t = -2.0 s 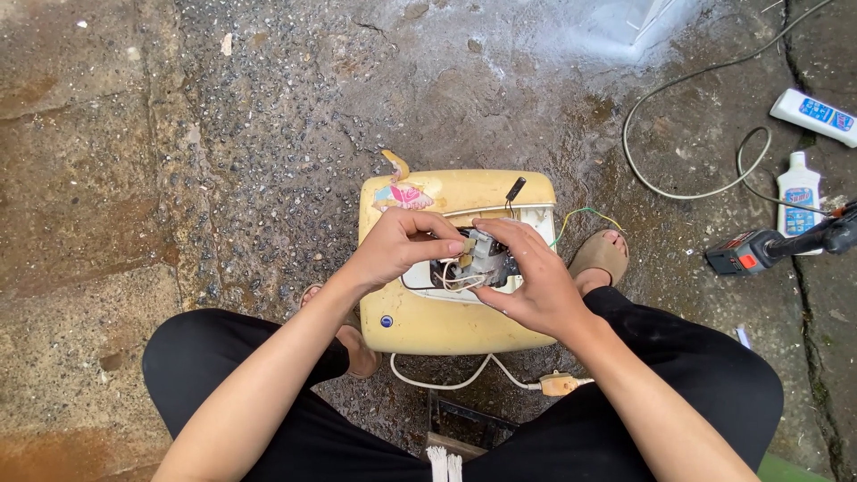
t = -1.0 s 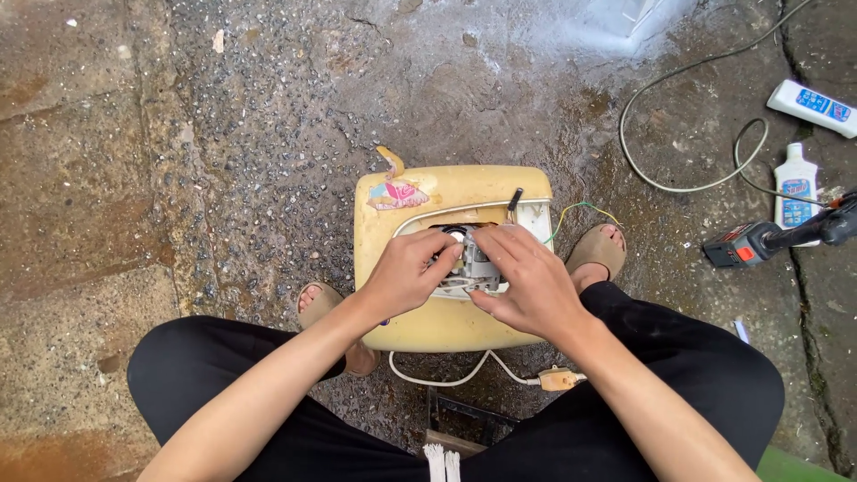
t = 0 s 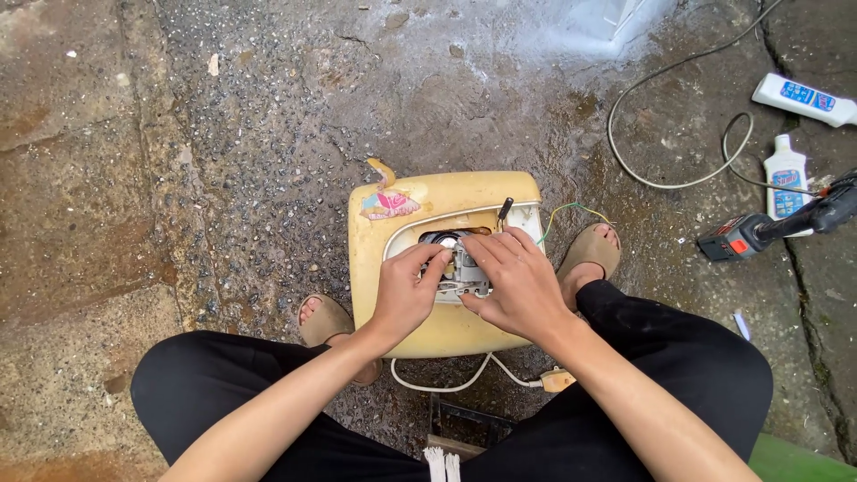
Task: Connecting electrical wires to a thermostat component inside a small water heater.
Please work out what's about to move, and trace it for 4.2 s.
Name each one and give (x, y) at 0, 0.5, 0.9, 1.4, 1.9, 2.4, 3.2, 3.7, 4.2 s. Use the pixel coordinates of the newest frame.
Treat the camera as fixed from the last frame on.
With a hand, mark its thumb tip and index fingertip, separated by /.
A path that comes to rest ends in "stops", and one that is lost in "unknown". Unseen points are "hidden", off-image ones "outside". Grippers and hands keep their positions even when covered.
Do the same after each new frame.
grey thermostat with black probe: (469, 266) (492, 264) (488, 264) (482, 258) (477, 267) (475, 255) (463, 260) stops
short white wire with connectors: (450, 285) (438, 277) (435, 271) (425, 282) (424, 296) (415, 274) stops
left hand: (443, 254)/(453, 260) (414, 244)/(430, 244) (434, 243)/(436, 219) (452, 264)/(454, 248) (458, 286)/(458, 270) (451, 257)/(448, 242) (440, 249)/(442, 252) (445, 251)/(444, 249) (444, 255)/(446, 256)
right hand: (465, 295)/(465, 244) (489, 286)/(493, 241) (482, 292)/(488, 236) (475, 288)/(477, 226) (469, 279)/(471, 240) (465, 277)/(467, 220) (450, 282)/(466, 227) (456, 283)/(468, 228) (455, 287)/(470, 236)

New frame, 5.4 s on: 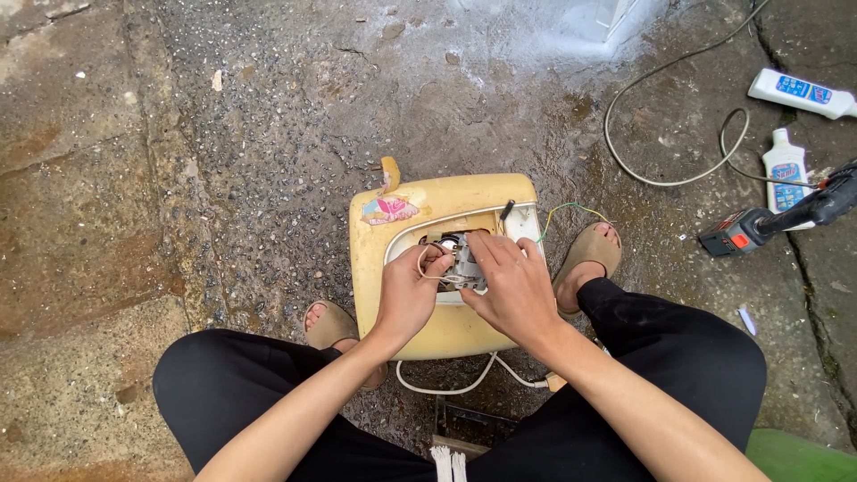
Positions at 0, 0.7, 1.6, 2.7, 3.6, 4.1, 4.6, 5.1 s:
short white wire with connectors: (423, 273) (418, 272) (443, 282) (449, 287) (424, 267) (429, 270) (434, 262) (431, 257)
brown wire with connector: hidden hidden (446, 240) (441, 236) (432, 225) (422, 230) (430, 217) (434, 209)
left hand: (447, 260)/(449, 262) (445, 262)/(447, 263) (446, 257)/(440, 246) (424, 241)/(430, 227) (417, 231)/(429, 242) (424, 253)/(428, 264) (434, 243)/(442, 238) (426, 220)/(427, 193)
right hand: (466, 290)/(467, 237) (456, 294)/(474, 245) (460, 301)/(463, 245) (464, 300)/(461, 242) (458, 278)/(461, 225) (449, 280)/(449, 229) (450, 271)/(462, 224) (449, 268)/(467, 213)

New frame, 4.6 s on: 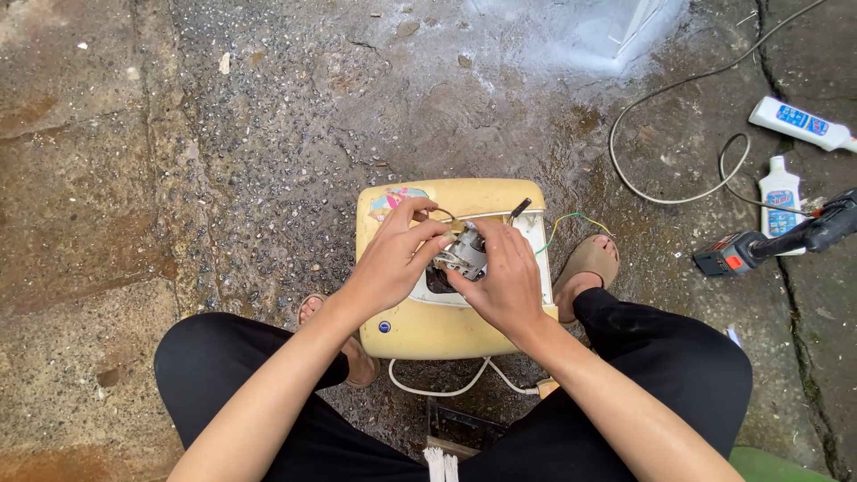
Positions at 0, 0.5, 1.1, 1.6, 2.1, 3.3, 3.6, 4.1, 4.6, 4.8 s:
grey thermostat with black probe: (466, 253) (474, 248) (472, 252) (500, 232) (483, 244) (486, 263) (484, 263) (473, 257) (459, 258) (462, 257)
short white wire with connectors: (443, 258) (440, 253) (440, 258) (440, 235) (430, 253) (451, 276) (451, 272) (440, 268) (429, 264) (430, 260)
brown wire with connector: (443, 213) (449, 205) (430, 233) (391, 214) (439, 222) (453, 252) (457, 250) hidden hidden hidden
left hand: (445, 239)/(452, 235) (440, 216)/(441, 189) (447, 229)/(449, 224) (393, 197)/(402, 192) (447, 230)/(449, 230) (465, 259)/(463, 252) (458, 255)/(458, 251) (455, 262)/(459, 239) (442, 226)/(446, 221) (443, 227)/(445, 217)
right hand: (455, 269)/(472, 223) (456, 265)/(479, 212) (461, 271)/(465, 215) (484, 254)/(506, 198) (469, 276)/(488, 204) (473, 293)/(485, 216) (465, 292)/(486, 219) (470, 285)/(475, 207) (450, 280)/(466, 210) (447, 273)/(469, 208)

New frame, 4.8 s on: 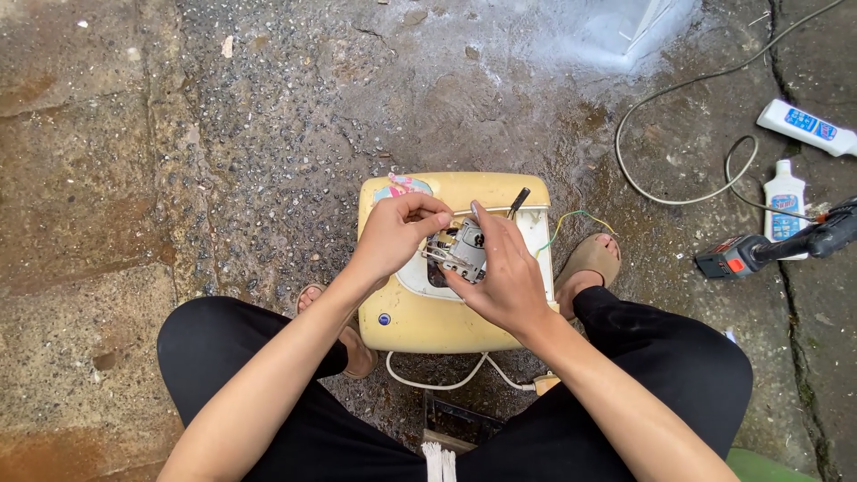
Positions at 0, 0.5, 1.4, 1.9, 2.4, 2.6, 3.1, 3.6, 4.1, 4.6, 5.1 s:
grey thermostat with black probe: (466, 252) (467, 251) (471, 252) (473, 257) (474, 258) (471, 261) (475, 252) (477, 255) (480, 268) stops
short white wire with connectors: (434, 254) (439, 250) (425, 259) (425, 264) (425, 263) (424, 266) (423, 236) (420, 242) (423, 262) (432, 272) (438, 286)
left hand: (447, 221)/(450, 211) (457, 221)/(453, 213) (451, 225)/(453, 216) (448, 231)/(454, 227) (450, 231)/(453, 226) (451, 234)/(455, 230) (417, 172)/(459, 191) (440, 240)/(447, 218) (447, 259)/(452, 236) (454, 266)/(460, 224) (432, 260)/(449, 243)
right hand: (450, 268)/(475, 202) (446, 264)/(480, 200) (448, 269)/(477, 205) (453, 275)/(474, 213) (451, 277)/(477, 212) (451, 279)/(474, 215) (449, 266)/(492, 204) (442, 275)/(484, 205) (451, 285)/(483, 215) (455, 297)/(490, 219) (452, 287)/(489, 225)

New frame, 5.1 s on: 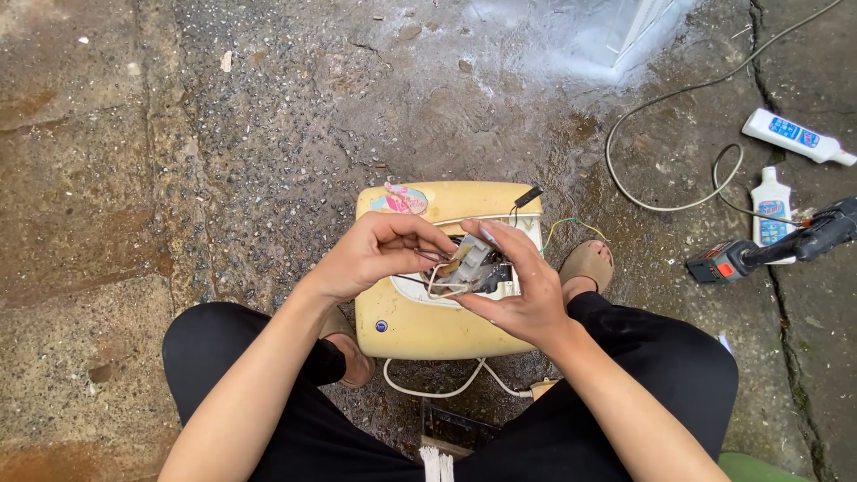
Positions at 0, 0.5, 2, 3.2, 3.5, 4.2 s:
grey thermostat with black probe: (475, 264) (470, 259) (490, 232) (492, 224) (493, 225) (479, 248)
short white wire with connectors: (435, 285) hidden (433, 249) (443, 236) (463, 225) (456, 269)
left hand: (429, 260)/(445, 245) (454, 262)/(454, 255) (431, 207)/(455, 214) (442, 223)/(450, 207) (445, 225)/(454, 206) (459, 232)/(457, 232)
right hand: (448, 286)/(483, 226) (452, 263)/(469, 241) (499, 238)/(504, 225) (508, 227)/(496, 220) (514, 221)/(494, 222) (475, 244)/(485, 231)

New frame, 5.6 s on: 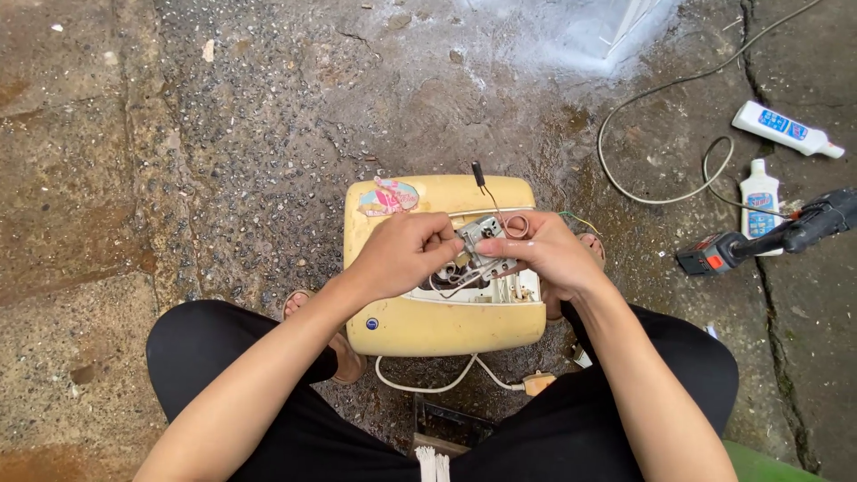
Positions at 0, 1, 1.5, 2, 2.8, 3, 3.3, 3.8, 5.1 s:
grey thermostat with black probe: (486, 248) (488, 237) (493, 253) (497, 261) (507, 244) (496, 250) (498, 271) (497, 265) (526, 249)
short white wire with connectors: (447, 288) (437, 281) (452, 290) (452, 307) (430, 273) (423, 280) (434, 291) (431, 293) (376, 273)
left hand: (455, 251)/(441, 258) (462, 222)/(440, 250) (464, 240)/(447, 267) (469, 252)/(446, 277) (467, 276)/(470, 247) (475, 263)/(462, 272) (475, 281)/(457, 297) (478, 274)/(458, 294) (408, 235)/(412, 262)
right hand: (485, 249)/(486, 228) (490, 230)/(501, 230) (494, 246)/(508, 248) (499, 254)/(510, 255) (512, 241)/(521, 247) (498, 244)/(501, 247) (501, 264)/(501, 265) (503, 256)/(504, 261) (527, 242)/(535, 250)

